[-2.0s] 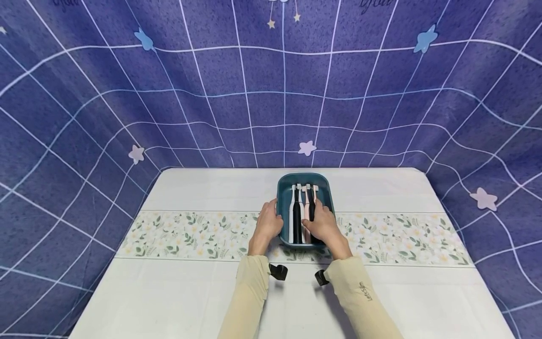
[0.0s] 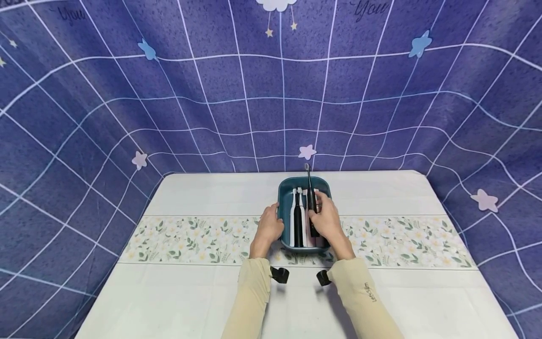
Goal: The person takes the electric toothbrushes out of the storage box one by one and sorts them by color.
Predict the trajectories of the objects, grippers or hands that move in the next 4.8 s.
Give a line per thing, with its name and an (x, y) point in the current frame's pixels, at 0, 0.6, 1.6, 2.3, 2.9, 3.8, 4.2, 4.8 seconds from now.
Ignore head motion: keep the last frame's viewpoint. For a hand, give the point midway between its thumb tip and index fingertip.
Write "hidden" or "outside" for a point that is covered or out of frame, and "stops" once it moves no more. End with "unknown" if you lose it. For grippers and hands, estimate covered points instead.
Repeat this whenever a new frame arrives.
black electric toothbrush: (312, 204) (321, 191) (352, 183) stops
right hand: (307, 200) (318, 190) (347, 184) (347, 189) (347, 191) (357, 188) (356, 183) (321, 192)

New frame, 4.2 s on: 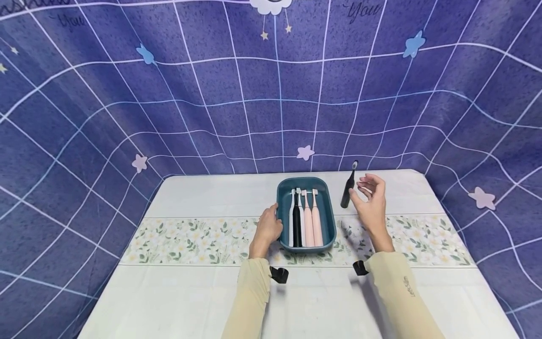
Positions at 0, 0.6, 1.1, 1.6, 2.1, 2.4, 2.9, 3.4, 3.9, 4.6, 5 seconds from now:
black electric toothbrush: (296, 218) (296, 218) (296, 218) (295, 218) (294, 218) (291, 217) (291, 215) (294, 208) (299, 201) (318, 191) (345, 185)
right hand: (353, 182) (319, 192) (298, 207) (289, 214) (288, 215) (286, 216) (285, 214) (288, 205) (294, 199) (313, 192) (340, 189)

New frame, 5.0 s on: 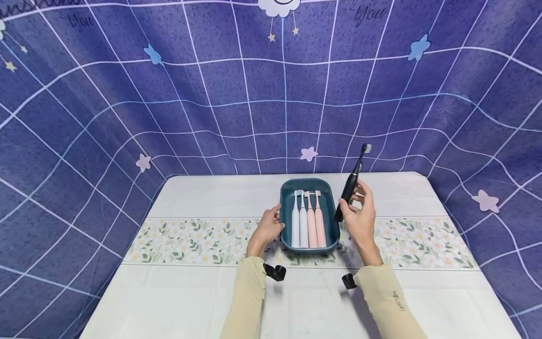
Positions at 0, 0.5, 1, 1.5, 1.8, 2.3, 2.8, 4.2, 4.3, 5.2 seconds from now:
black electric toothbrush: (350, 186) (364, 191) (373, 190) (372, 190) stops
right hand: (344, 190) (359, 195) (367, 194) (367, 193) (366, 192) (363, 193) (366, 192) (327, 199) (322, 200) (296, 210)

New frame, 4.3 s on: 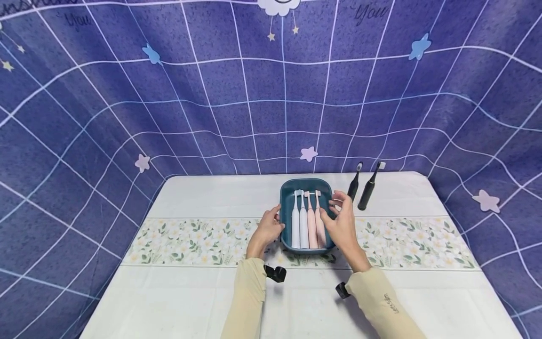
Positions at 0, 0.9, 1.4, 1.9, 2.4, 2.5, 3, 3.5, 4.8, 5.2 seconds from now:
white electric toothbrush: (296, 220) (296, 220) (295, 218) (295, 219) (293, 218) (293, 219) (292, 218) (291, 217) (301, 204) (317, 193)
right hand: (323, 200) (297, 210) (292, 214) (287, 214) (285, 212) (285, 212) (286, 211) (285, 212) (296, 200) (311, 191)

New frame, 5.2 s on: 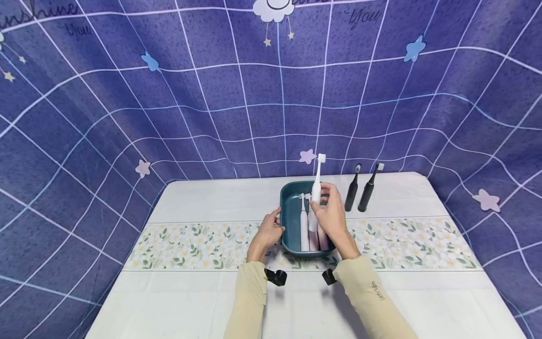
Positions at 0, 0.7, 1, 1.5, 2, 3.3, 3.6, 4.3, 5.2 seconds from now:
white electric toothbrush: (316, 195) (353, 191) (356, 197) (353, 203) stops
white electric toothbrush: (304, 223) (304, 223) (304, 223) (304, 223) (304, 223) (304, 223) (304, 223) (301, 223) (291, 221)
right hand: (310, 193) (347, 189) (350, 197) (348, 204) (346, 205) (333, 209) (311, 213) (297, 219) (288, 218)

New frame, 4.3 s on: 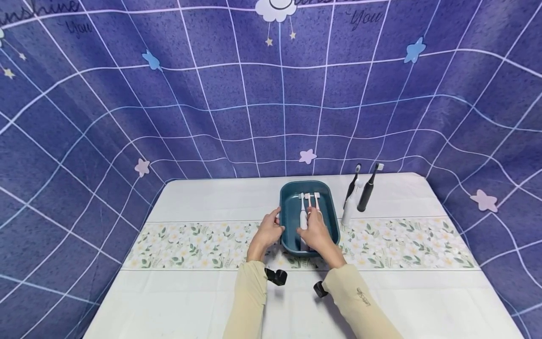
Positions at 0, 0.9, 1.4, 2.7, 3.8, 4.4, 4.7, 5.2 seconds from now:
white electric toothbrush: (303, 221) (292, 221) (290, 219) (300, 210) (341, 209) (364, 210) stops
right hand: (296, 218) (288, 218) (284, 218) (294, 205) (336, 206) (361, 207) stops

